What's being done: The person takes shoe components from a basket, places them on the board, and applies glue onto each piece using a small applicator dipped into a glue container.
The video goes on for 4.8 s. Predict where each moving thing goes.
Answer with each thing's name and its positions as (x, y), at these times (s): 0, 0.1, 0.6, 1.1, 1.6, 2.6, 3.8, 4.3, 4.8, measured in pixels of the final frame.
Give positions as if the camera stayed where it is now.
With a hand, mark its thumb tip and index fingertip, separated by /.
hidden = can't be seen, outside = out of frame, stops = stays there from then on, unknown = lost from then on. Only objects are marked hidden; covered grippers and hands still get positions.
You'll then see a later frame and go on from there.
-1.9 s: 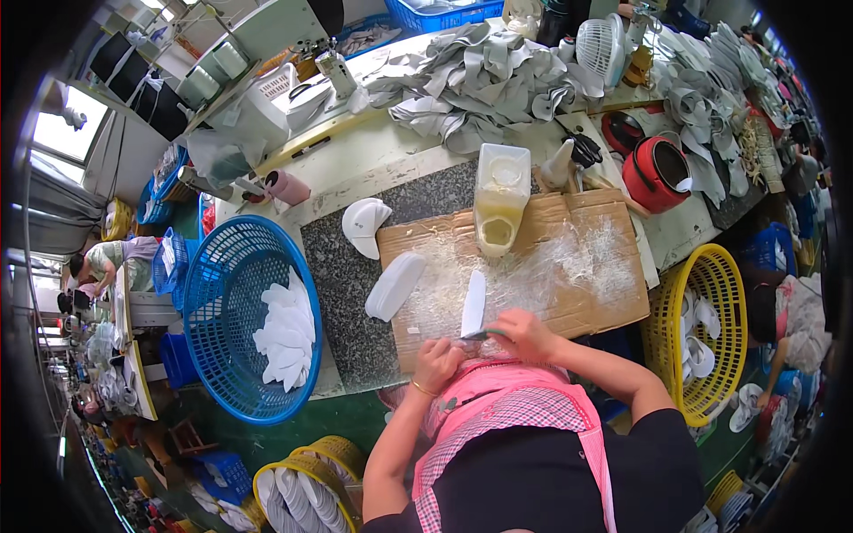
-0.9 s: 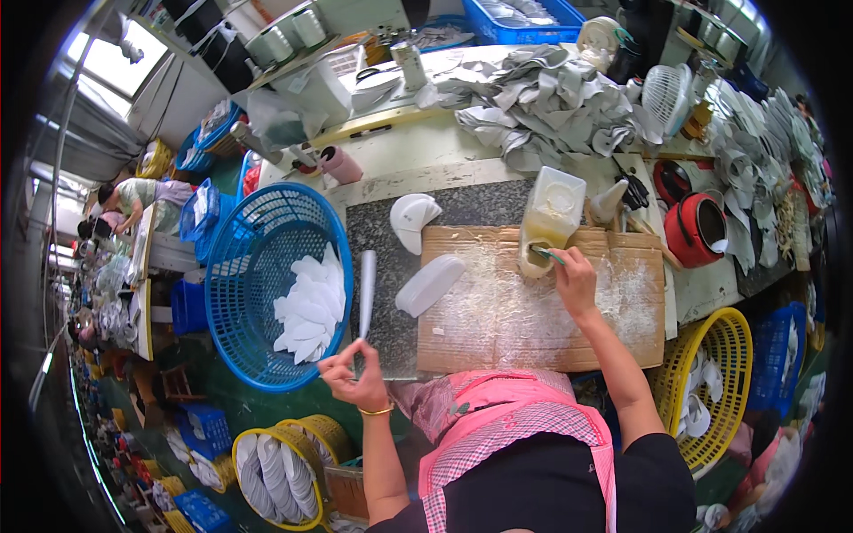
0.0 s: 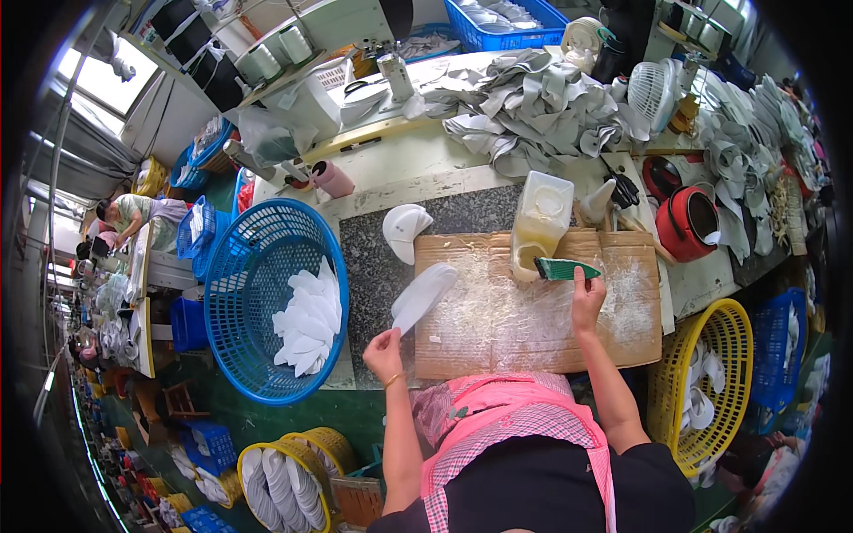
green glue brush: (565, 269) (559, 274) (471, 341) (477, 346) (540, 259) (500, 279) (469, 344) (511, 304) (540, 272)
white fabric shoe piece: (421, 297) (432, 311) (478, 324) (479, 322) (473, 293) (459, 326) (477, 332) (475, 330) (469, 319)
left hand: (396, 328)/(393, 330) (412, 336)/(410, 337) (443, 348)/(435, 345) (454, 352)/(432, 346) (446, 331)/(432, 341) (440, 353)/(428, 371) (450, 358)/(440, 352) (449, 355)/(427, 351) (460, 363)/(459, 365)
right hand: (578, 267)/(575, 270) (571, 273)/(568, 276) (482, 344)/(479, 338) (495, 349)/(487, 342) (549, 264)/(549, 258) (510, 281)/(506, 276) (481, 343)/(476, 337) (522, 306)/(521, 298) (549, 275)/(549, 270)

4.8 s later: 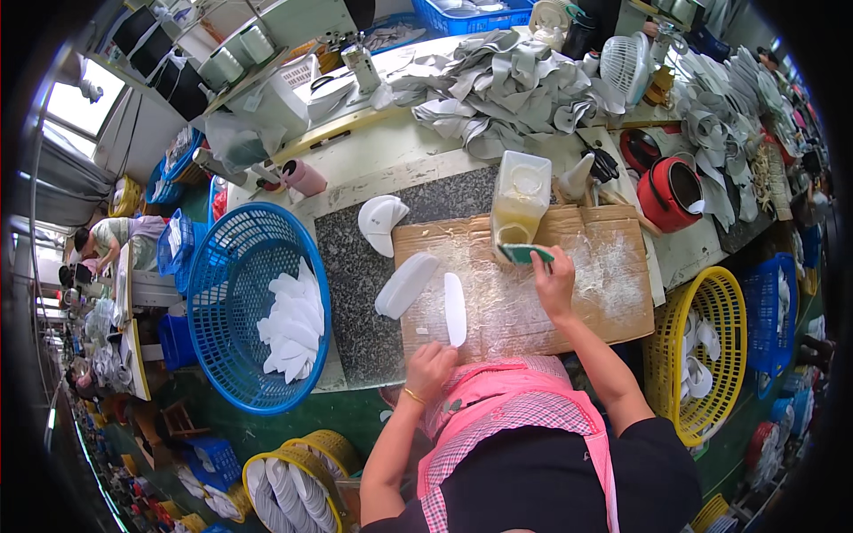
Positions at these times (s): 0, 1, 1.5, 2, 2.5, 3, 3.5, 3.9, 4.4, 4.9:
green glue brush: (524, 253) (519, 252) (512, 244) (513, 238) (490, 257) hidden hidden hidden (502, 281) (541, 254)
white fabric shoe piece: (454, 308) (316, 332) hidden hidden hidden hidden hidden hidden hidden hidden
white fabric shoe piece: (408, 284) (408, 284) (405, 279) (425, 283) (444, 287) (462, 292) (466, 292) (468, 292) (465, 307) (417, 288)
left hand: (450, 353)/(449, 355) (323, 359)/(319, 385) (389, 300)/(370, 302) (400, 274)/(379, 263) (397, 280)/(375, 271) (392, 285)/(371, 277) (389, 287)/(369, 281) (391, 286)/(372, 281) (398, 286)/(380, 282) (397, 310)/(369, 301)
right hand: (533, 255)/(533, 251) (527, 255)/(523, 248) (518, 255)/(515, 240) (517, 240)/(519, 235) (498, 255)/(499, 256) (444, 329)/(444, 322) (444, 328)/(448, 325) (462, 311)/(465, 308) (505, 281)/(510, 280) (549, 266)/(551, 258)

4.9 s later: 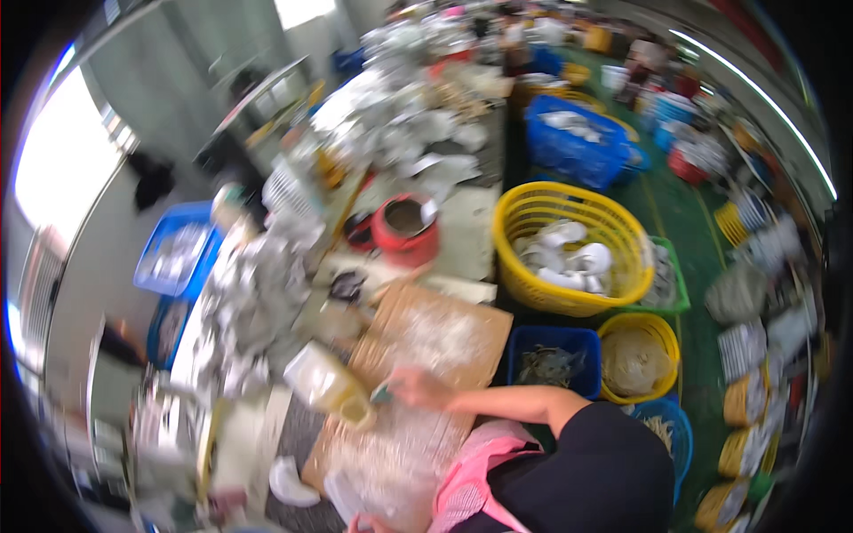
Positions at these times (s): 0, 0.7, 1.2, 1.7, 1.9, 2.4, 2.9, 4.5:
green glue brush: (381, 393) (409, 476) (362, 443) (402, 393) (411, 423) (421, 393) (434, 335) (394, 450)
white fabric shoe piece: (349, 498) (374, 474) (371, 477) outside outside hidden hidden hidden
white fabric shoe piece: hidden (340, 502) (340, 502) (340, 502) (340, 502) hidden hidden (400, 471)
left hand: (363, 517)/(346, 529) (422, 492)/(422, 498) (414, 491)/(410, 497) outside outside outside (365, 515)/(354, 525) (380, 451)/(373, 452)
right hand: (394, 392)/(389, 386) (406, 462)/(402, 463) (377, 438)/(366, 445) (407, 386)/(405, 383) (417, 409)/(412, 409) (440, 402)/(424, 400) (441, 335)/(439, 330) (401, 465)/(404, 457)

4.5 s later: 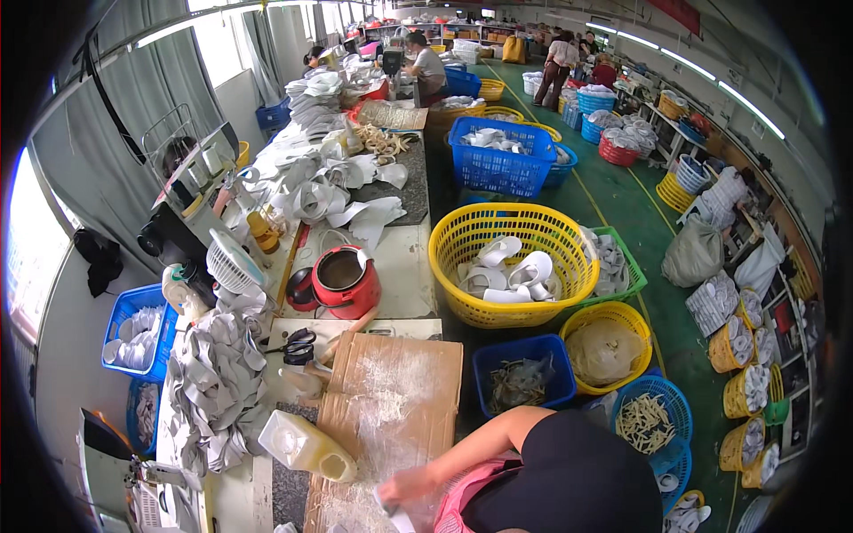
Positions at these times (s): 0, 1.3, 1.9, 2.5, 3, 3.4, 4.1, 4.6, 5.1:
green glue brush: (384, 500) (406, 529) (385, 498) (401, 513) (369, 500) (347, 472) (340, 455) (364, 477) outside
white fabric shoe piece: (399, 517) (391, 513) (390, 515) (380, 518) (386, 523) outside hidden hidden hidden
left hand: (373, 503)/(367, 506) (397, 490)/(383, 496) outside outside outside outside outside outside outside
right hand: (396, 512)/(396, 504) (410, 529)/(408, 524) (394, 492)/(383, 493) (395, 501)/(391, 500) (377, 490)/(365, 496) (350, 466)/(346, 464) (342, 449)/(340, 447) (360, 470)/(372, 470) (417, 531)/outside

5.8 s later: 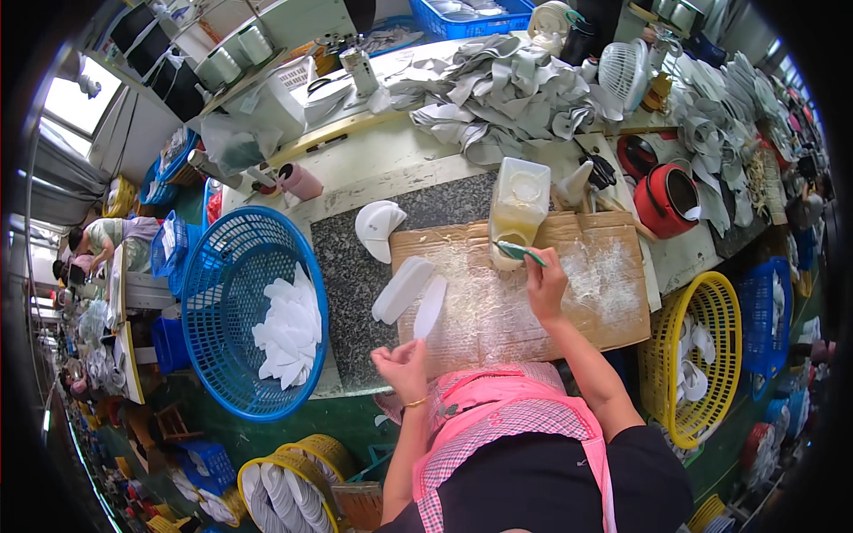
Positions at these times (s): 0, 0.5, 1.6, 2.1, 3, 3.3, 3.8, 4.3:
green glue brush: (518, 252) (480, 338) (523, 250) (514, 253) (509, 249) (512, 247) (455, 320) (477, 338)
white fabric shoe piece: (429, 308) (475, 313) (274, 328) hidden hidden hidden hidden hidden
white fabric shoe piece: (403, 288) (403, 288) (403, 288) (400, 287) hidden hidden (444, 320) (471, 323)
left hand: (421, 341)/(389, 344) (455, 356)/(451, 360) (301, 361)/(299, 387) (382, 310)/(365, 310) (393, 307)/(385, 306) (412, 308)/(406, 308) (452, 316)/(447, 318) (417, 349)/(421, 343)
right hand: (522, 260)/(521, 253) (495, 326)/(494, 323) (534, 251)/(530, 243) (519, 260)/(520, 251) (512, 253)/(514, 246) (517, 248)/(519, 244) (458, 316)/(468, 316) (493, 341)/(485, 333)

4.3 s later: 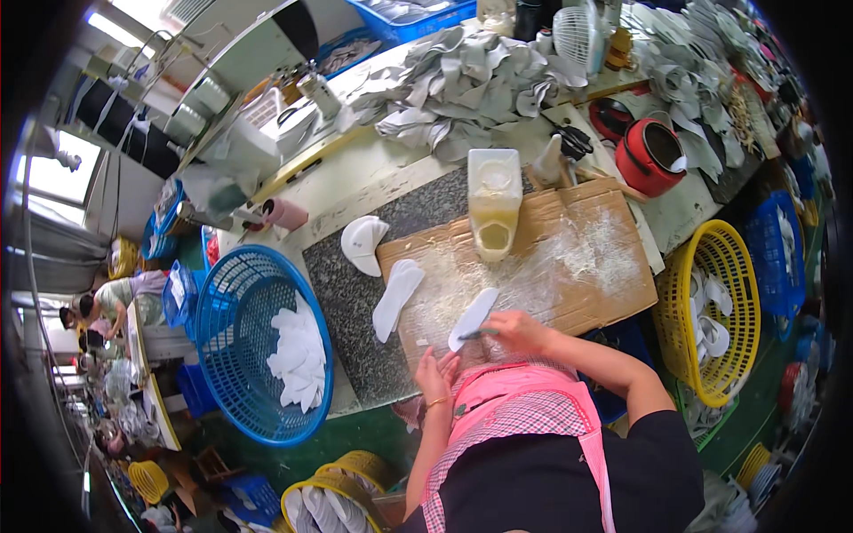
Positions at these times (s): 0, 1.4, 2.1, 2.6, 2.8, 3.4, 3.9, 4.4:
green glue brush: (477, 333) (464, 334) (482, 249) (514, 240) (515, 243) (462, 322) (501, 244) (472, 329)
white fabric shoe piece: (472, 318) (449, 307) (381, 331) hidden hidden hidden hidden hidden
white fabric shoe piece: (396, 301) (396, 301) (396, 301) (396, 301) (393, 304) (461, 313) (447, 310) (458, 310)
left hand: (424, 353)/(428, 346) (452, 355)/(451, 354) (373, 365)/(362, 392) (383, 339)/(370, 345) (380, 335)/(366, 341) (434, 346)/(426, 353) (430, 335)/(402, 345) (464, 355)/(461, 360)
right hand: (494, 334)/(484, 327) (476, 321)/(471, 316) (494, 249)/(488, 244) (526, 239)/(522, 233) (523, 242)/(520, 238) (479, 315)/(470, 309) (511, 252)/(507, 242) (482, 331)/(478, 325)

